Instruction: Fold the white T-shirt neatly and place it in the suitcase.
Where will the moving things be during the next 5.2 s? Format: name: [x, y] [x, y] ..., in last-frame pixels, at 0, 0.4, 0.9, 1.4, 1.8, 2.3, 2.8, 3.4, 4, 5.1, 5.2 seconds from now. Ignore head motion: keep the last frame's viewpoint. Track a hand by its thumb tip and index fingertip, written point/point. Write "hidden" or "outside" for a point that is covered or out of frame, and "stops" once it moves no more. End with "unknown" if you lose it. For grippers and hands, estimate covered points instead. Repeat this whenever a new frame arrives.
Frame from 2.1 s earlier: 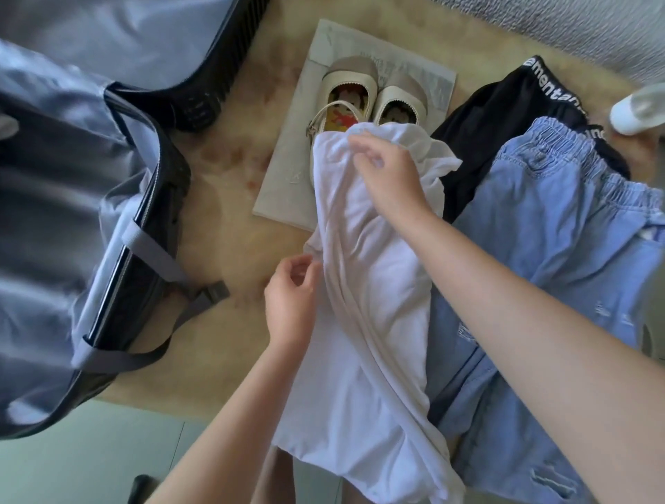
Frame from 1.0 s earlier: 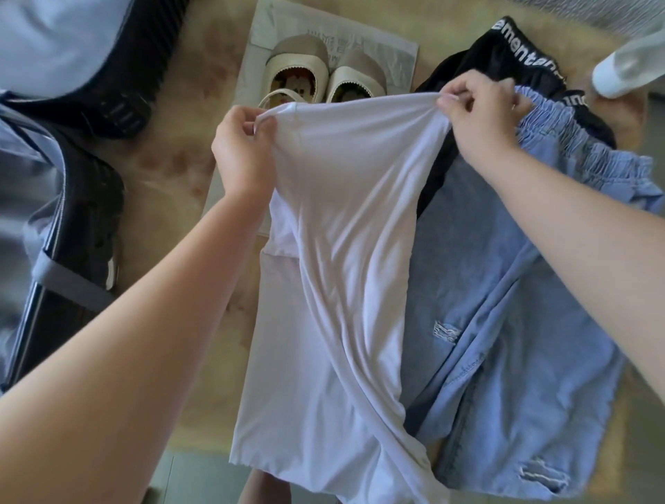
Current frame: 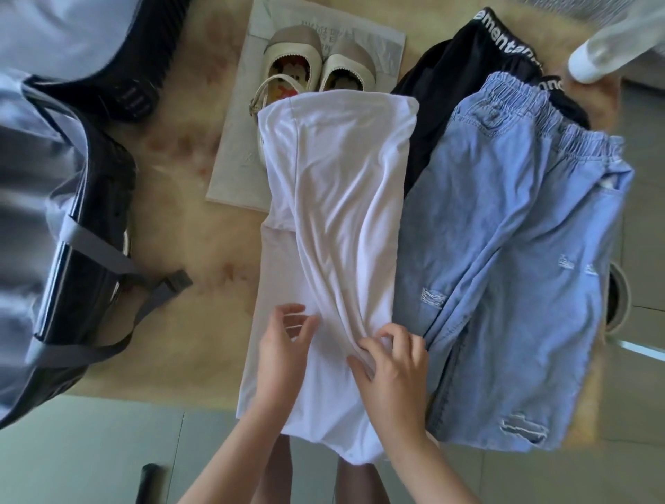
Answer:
white T-shirt: [330, 268] [327, 268] [328, 268] [327, 269] [324, 279] [324, 279] [326, 280] [325, 284] [318, 290] [323, 271] [324, 270]
left hand: [314, 314]/[305, 308] [315, 329]/[310, 325] [351, 359]/[328, 343] [325, 362]/[318, 366] [241, 356]/[243, 359] [242, 371]/[243, 372] [251, 384]/[255, 378] [269, 389]/[277, 395] [220, 389]/[221, 388] [239, 284]/[230, 261] [243, 277]/[234, 254]
right hand: [351, 363]/[359, 350] [337, 376]/[337, 389] [376, 406]/[390, 399] [333, 450]/[339, 433] [291, 465]/[292, 442] [355, 396]/[358, 403] [357, 424]/[378, 417] [365, 408]/[379, 398] [363, 412]/[387, 398] [394, 301]/[412, 281] [384, 295]/[406, 279]

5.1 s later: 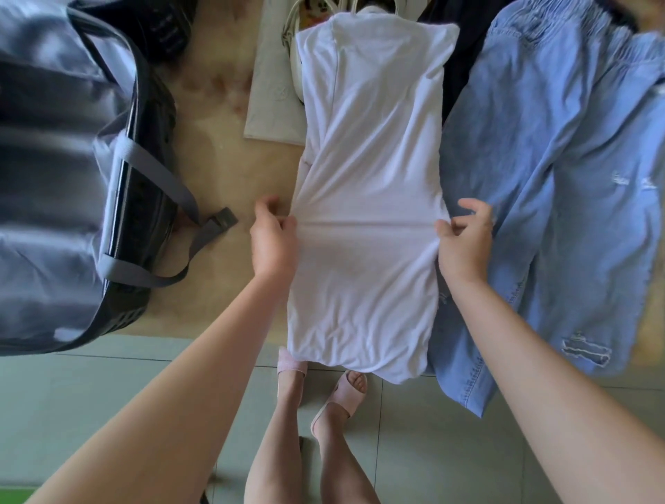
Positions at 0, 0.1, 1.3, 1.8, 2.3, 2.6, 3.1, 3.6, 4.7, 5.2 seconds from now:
white T-shirt: [369, 197] [371, 196] [372, 190] [371, 195] [372, 206] [375, 211] [375, 175] [376, 178] [378, 182] [382, 186]
left hand: [286, 216]/[274, 196] [290, 206]/[278, 187] [313, 117]/[287, 111] [318, 319]/[287, 281] [304, 344]/[282, 324] [307, 263]/[298, 247] [318, 275]/[278, 238] [304, 279]/[288, 237] [313, 294]/[277, 261] [293, 294]/[277, 259]
right hand: [443, 224]/[461, 203] [433, 219]/[454, 201] [422, 174]/[461, 149] [411, 360]/[445, 325] [415, 376]/[439, 348] [444, 300]/[465, 267] [419, 298]/[451, 269] [421, 333]/[439, 319] [413, 326]/[444, 309] [451, 321]/[485, 292]

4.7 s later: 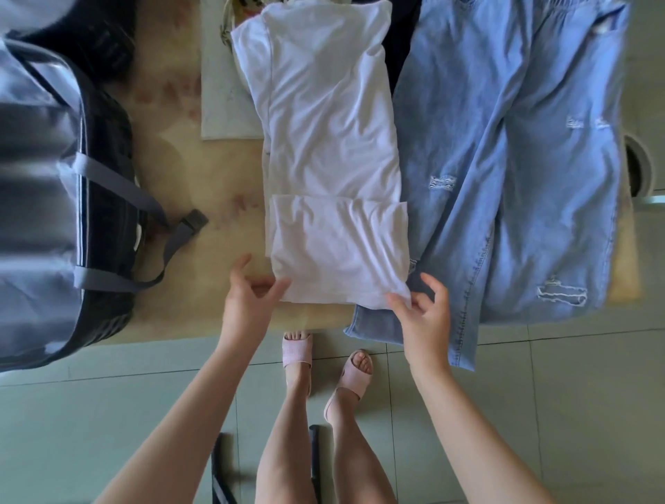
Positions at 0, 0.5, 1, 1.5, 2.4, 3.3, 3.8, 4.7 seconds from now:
white T-shirt: [332, 161] [328, 162] [328, 134] [331, 133] [331, 152] [333, 162] [331, 169] [330, 162]
left hand: [288, 278]/[251, 252] [261, 278]/[241, 247] [268, 124]/[252, 91] [275, 227]/[253, 206] [274, 292]/[245, 245] [292, 296]/[261, 259] [280, 307]/[251, 277] [274, 205]/[263, 185]
right hand: [388, 294]/[416, 274] [416, 281]/[444, 248] [404, 108]/[417, 83] [383, 224]/[411, 199] [406, 284]/[420, 244] [397, 283]/[422, 242] [410, 289]/[429, 248] [402, 184]/[403, 161]

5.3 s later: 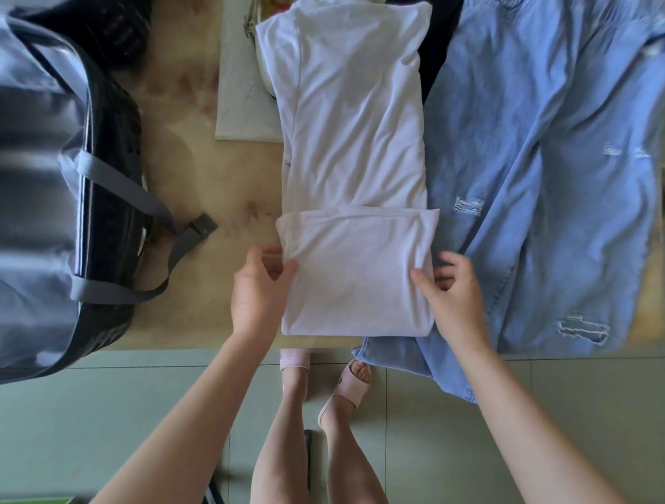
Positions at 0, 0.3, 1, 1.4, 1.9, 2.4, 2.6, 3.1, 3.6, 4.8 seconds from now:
white T-shirt: [354, 171] [354, 173] [355, 171] [353, 173] [354, 174] [354, 178] [353, 177] [357, 149] [350, 113] [350, 122]
left hand: [293, 258]/[278, 249] [288, 266]/[271, 248] [291, 319]/[299, 310] [297, 312]/[290, 292] [296, 309]/[278, 283] [316, 337]/[306, 309] [301, 345]/[306, 322] [292, 226]/[290, 221] [292, 119]/[260, 107] [267, 197]/[268, 201]
right hand: [414, 268]/[433, 255] [416, 271]/[429, 263] [419, 323]/[414, 308] [418, 320]/[419, 292] [416, 310]/[438, 284] [406, 335]/[421, 296] [419, 337]/[407, 308] [449, 224]/[435, 221] [420, 96]/[438, 96] [423, 205]/[441, 179]

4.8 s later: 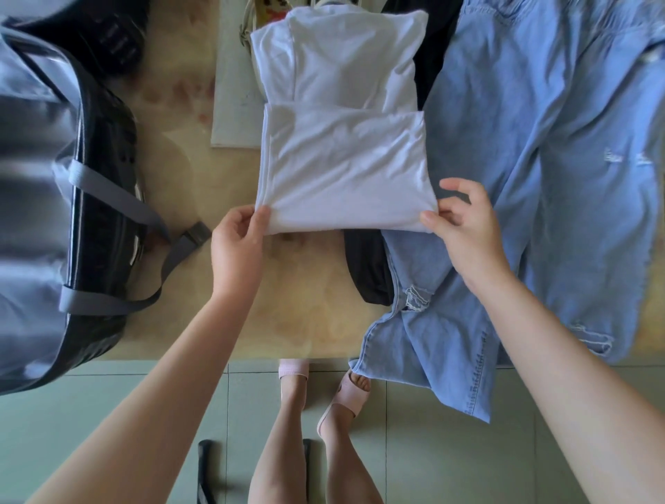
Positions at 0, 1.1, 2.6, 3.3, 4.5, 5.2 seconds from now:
white T-shirt: [345, 130] [350, 225] [350, 222] [351, 225] [344, 167] [347, 200]
left hand: [261, 206]/[263, 209] [289, 291]/[277, 288] [295, 200]/[285, 168] [301, 344]/[314, 279] [271, 126]/[242, 136] [301, 222]/[240, 187]
right hand: [421, 214]/[438, 188] [429, 260]/[453, 242] [397, 151]/[406, 127] [415, 320]/[399, 260] [429, 94]/[405, 124] [409, 195]/[431, 173]

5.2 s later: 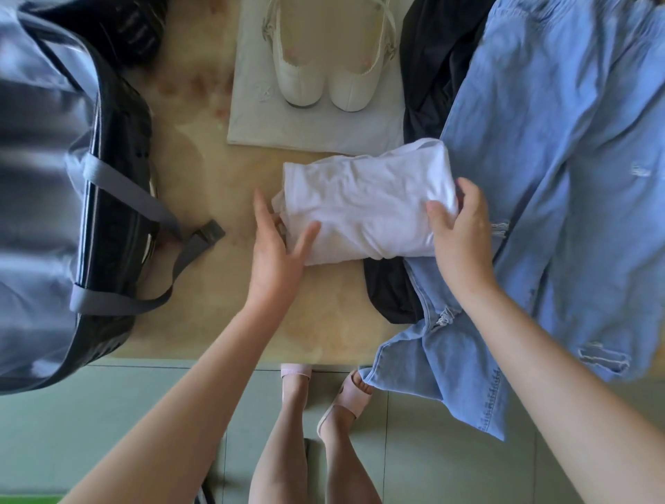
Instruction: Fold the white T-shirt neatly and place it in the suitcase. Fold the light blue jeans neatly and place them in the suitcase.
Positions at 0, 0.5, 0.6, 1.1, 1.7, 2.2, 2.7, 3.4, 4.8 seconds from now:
white T-shirt: [366, 205] [369, 204] [364, 212] [363, 215] [364, 227] [341, 272] outside outside outside
left hand: [318, 225]/[256, 187] [286, 251]/[249, 185] [284, 261]/[254, 198] [342, 233]/[345, 196] [318, 235]/[301, 191] [273, 259]/[261, 205] outside outside [193, 116]/[203, 79]
right hand: [431, 203]/[453, 180] [433, 219]/[452, 173] [426, 230]/[441, 188] [411, 226]/[404, 202] [412, 225]/[408, 178] [404, 270]/[410, 200] [148, 203]/[168, 74] outside [316, 187]/[358, 137]

